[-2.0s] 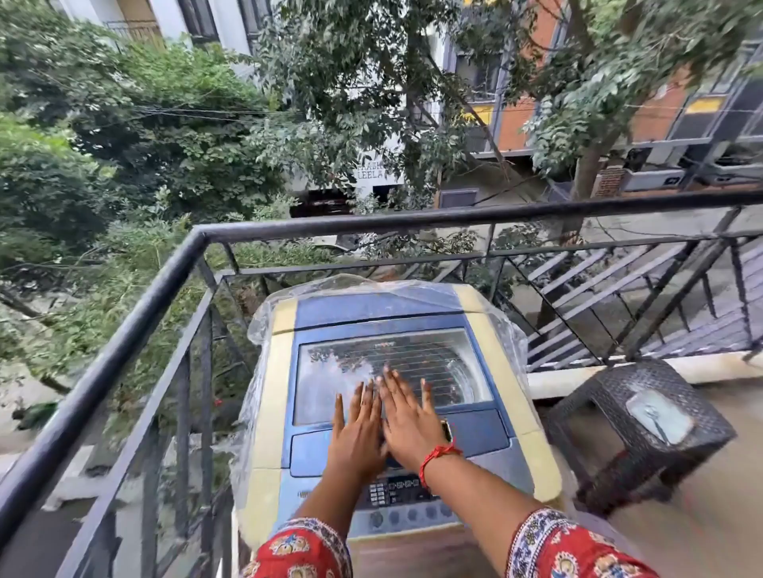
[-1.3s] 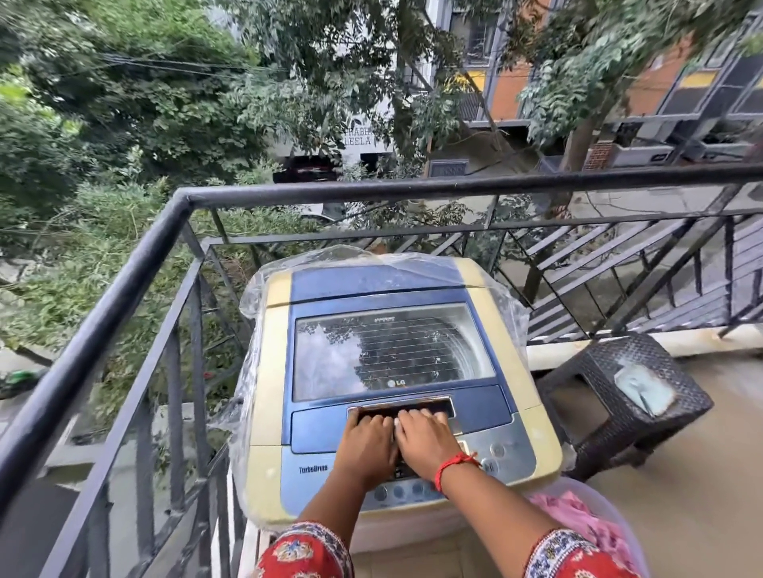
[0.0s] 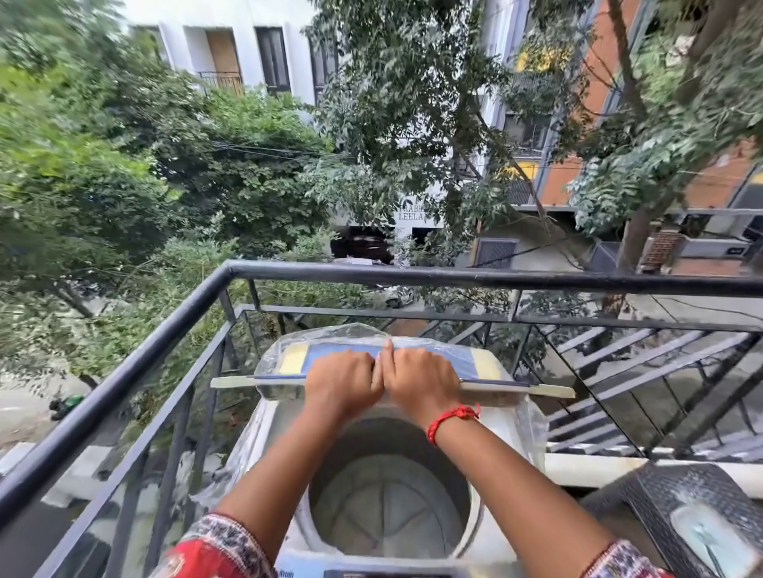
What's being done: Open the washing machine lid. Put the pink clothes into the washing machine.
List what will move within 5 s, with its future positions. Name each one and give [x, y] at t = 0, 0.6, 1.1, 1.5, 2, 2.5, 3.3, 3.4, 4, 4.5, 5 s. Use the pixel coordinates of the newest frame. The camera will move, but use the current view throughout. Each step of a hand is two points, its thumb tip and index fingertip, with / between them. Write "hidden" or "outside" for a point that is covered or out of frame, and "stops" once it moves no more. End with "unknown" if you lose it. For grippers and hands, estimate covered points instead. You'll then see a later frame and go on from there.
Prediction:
washing machine lid: [391, 375] [392, 329] [377, 304] [369, 307] [381, 314] stops
left hand: [384, 348]/[357, 372] [374, 279]/[367, 295] [379, 242]/[373, 258] [377, 248]/[372, 261] [402, 273]/[399, 239] [563, 391]/[572, 356] outside outside outside outside outside
right hand: [387, 342]/[399, 363] [384, 258]/[394, 280] [385, 228]/[395, 252] [386, 231]/[388, 239] [411, 269]/[416, 241] [575, 396]/[582, 364] outside outside outside outside outside

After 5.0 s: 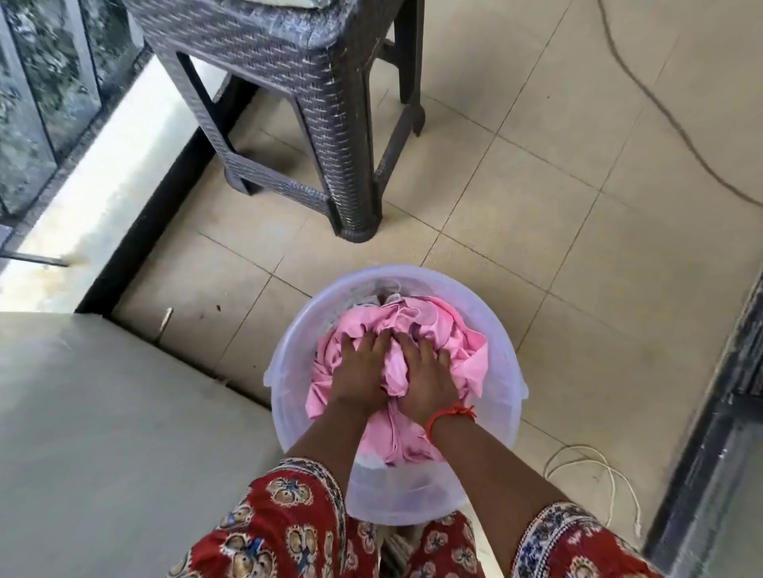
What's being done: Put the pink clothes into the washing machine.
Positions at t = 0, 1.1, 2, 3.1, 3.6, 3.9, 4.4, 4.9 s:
pink clothes: [396, 375] hidden hidden hidden hidden outside stops

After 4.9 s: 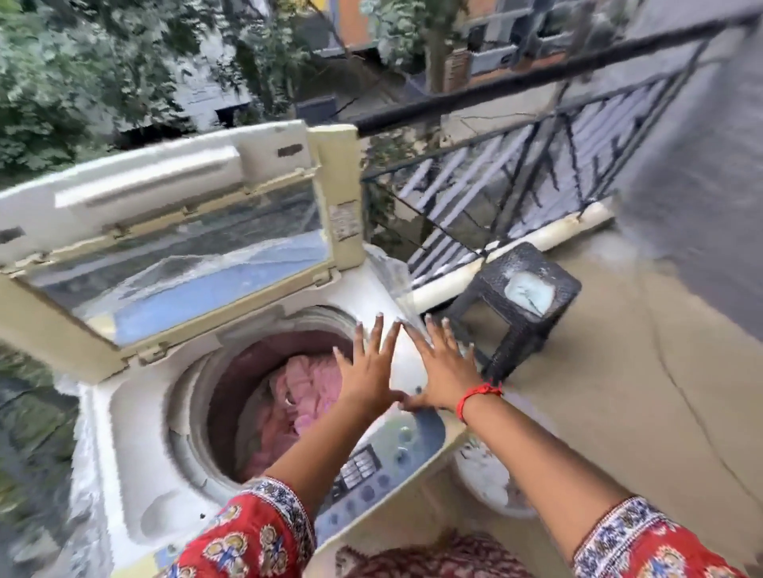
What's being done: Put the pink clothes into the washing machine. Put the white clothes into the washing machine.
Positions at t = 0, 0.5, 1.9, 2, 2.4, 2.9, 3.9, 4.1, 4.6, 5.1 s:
white clothes: [486, 471] [486, 471] [486, 471] [487, 461] [487, 458] [508, 448] [606, 370] [608, 334] [371, 290] [236, 341]
left hand: [402, 398]/[395, 321] [533, 407]/[560, 368] [479, 461]/[497, 432] [479, 455]/[495, 434] [480, 451]/[488, 437] [506, 441]/[508, 438] [618, 373]/[620, 362] [619, 341]/[627, 326] [358, 305]/[361, 283] [197, 360]/[208, 339]
right hand: [396, 405]/[409, 321] [567, 457]/[592, 380] [489, 484]/[495, 440] [483, 475]/[491, 439] [494, 460]/[487, 449] [523, 445]/[522, 431] [651, 400]/[649, 381] [663, 362]/[660, 339] [398, 321]/[388, 280] [239, 361]/[234, 330]

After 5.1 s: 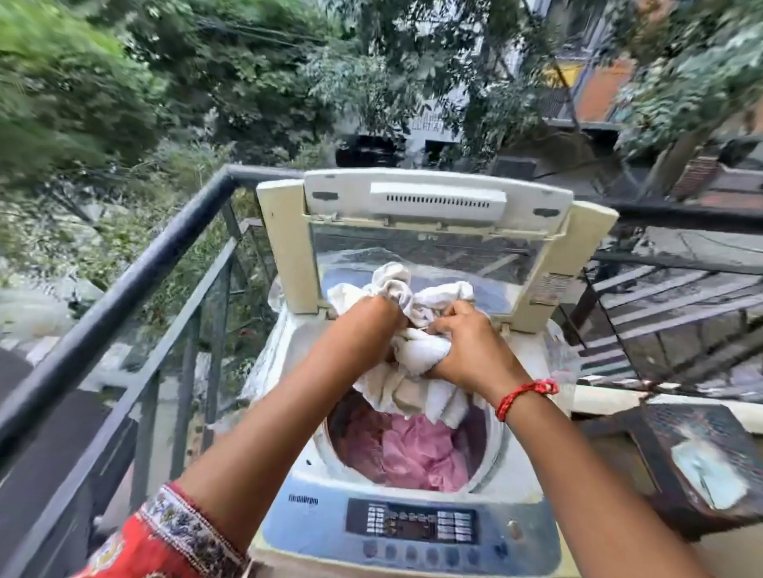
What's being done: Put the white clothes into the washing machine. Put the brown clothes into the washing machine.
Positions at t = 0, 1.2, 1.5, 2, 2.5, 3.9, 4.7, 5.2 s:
white clothes: [408, 343] [413, 435] stops
left hand: [389, 345]/[401, 333] [409, 404]/[417, 358] [430, 407]/[442, 365] [591, 465]/[602, 437] outside outside outside outside
right hand: [417, 364]/[422, 336] [420, 418]/[417, 365] [449, 426]/[447, 367] [605, 523]/[644, 478] outside outside outside outside

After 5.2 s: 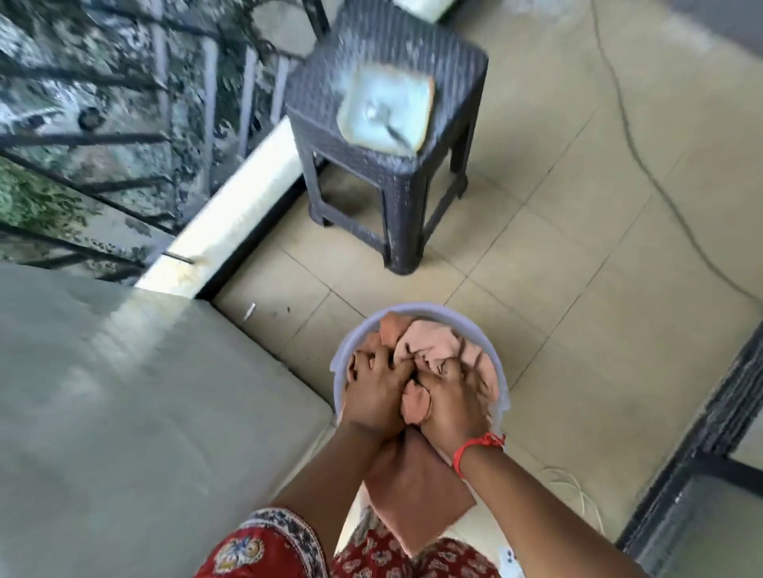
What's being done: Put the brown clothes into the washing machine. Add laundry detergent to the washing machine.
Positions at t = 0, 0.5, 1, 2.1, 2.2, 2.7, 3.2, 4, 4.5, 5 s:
brown clothes: [415, 417] outside hidden hidden outside outside outside stops
left hand: [415, 394]/[409, 366] [242, 557]/[220, 404] unknown
right hand: [411, 395]/[410, 370] outside/[192, 448] unknown

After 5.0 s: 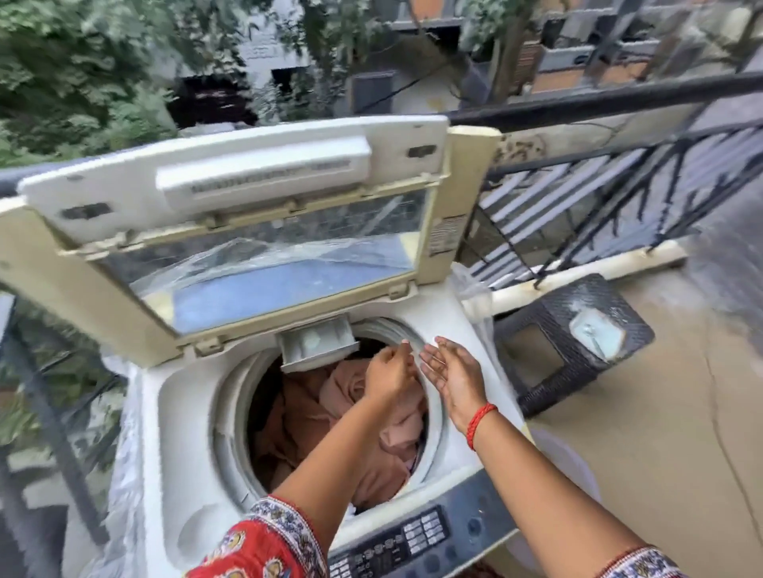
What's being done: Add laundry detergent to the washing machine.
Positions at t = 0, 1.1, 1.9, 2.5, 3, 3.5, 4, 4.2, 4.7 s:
square detergent dish: [597, 334] [597, 334] [600, 328] [580, 286] [469, 316] [348, 371] [326, 376] [323, 378] [313, 373]
metal spoon: [595, 340] [595, 340] [598, 337] [585, 299] [481, 332] [366, 367] [346, 367] [347, 340] [346, 338]
left hand: [408, 342]/[415, 359] [589, 323]/[579, 322] [575, 319]/[572, 325] [556, 278]/[561, 296] [434, 318]/[442, 337] [307, 392]/[326, 393] [282, 403]/[305, 402] [277, 402]/[301, 403] [269, 401]/[289, 395]
right hand: [439, 347]/[434, 342] [627, 364]/[630, 362] [612, 351]/[612, 353] [606, 308]/[610, 309] [486, 350]/[490, 326] [398, 377]/[392, 377] [371, 365]/[363, 356] [384, 348]/[367, 339] [384, 348]/[367, 337]

